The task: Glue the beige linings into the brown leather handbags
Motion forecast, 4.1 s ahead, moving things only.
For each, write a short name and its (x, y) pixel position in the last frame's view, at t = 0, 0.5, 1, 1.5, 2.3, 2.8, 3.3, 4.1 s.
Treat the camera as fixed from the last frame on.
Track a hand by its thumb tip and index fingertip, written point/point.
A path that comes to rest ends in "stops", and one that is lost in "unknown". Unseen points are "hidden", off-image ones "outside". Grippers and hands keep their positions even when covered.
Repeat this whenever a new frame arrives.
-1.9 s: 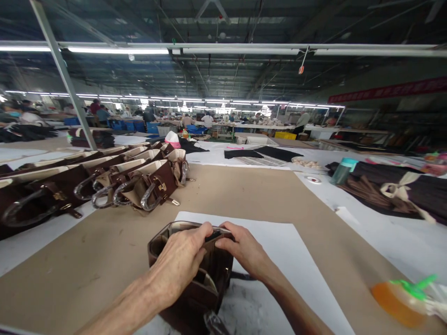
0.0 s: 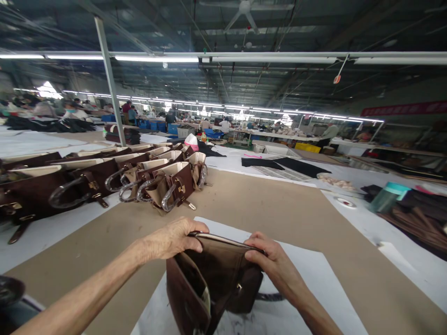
left hand: (201, 250)/(207, 246) (209, 245)/(206, 250) (204, 241)/(209, 240) (204, 239)/(205, 242) (206, 237)/(195, 242) stops
right hand: (246, 252)/(243, 258) (246, 250)/(243, 257) (247, 251)/(239, 245) (235, 263)/(236, 248) (231, 242)/(234, 250) (217, 233)/(221, 249) (244, 242)/(241, 251) (249, 244)/(244, 252)

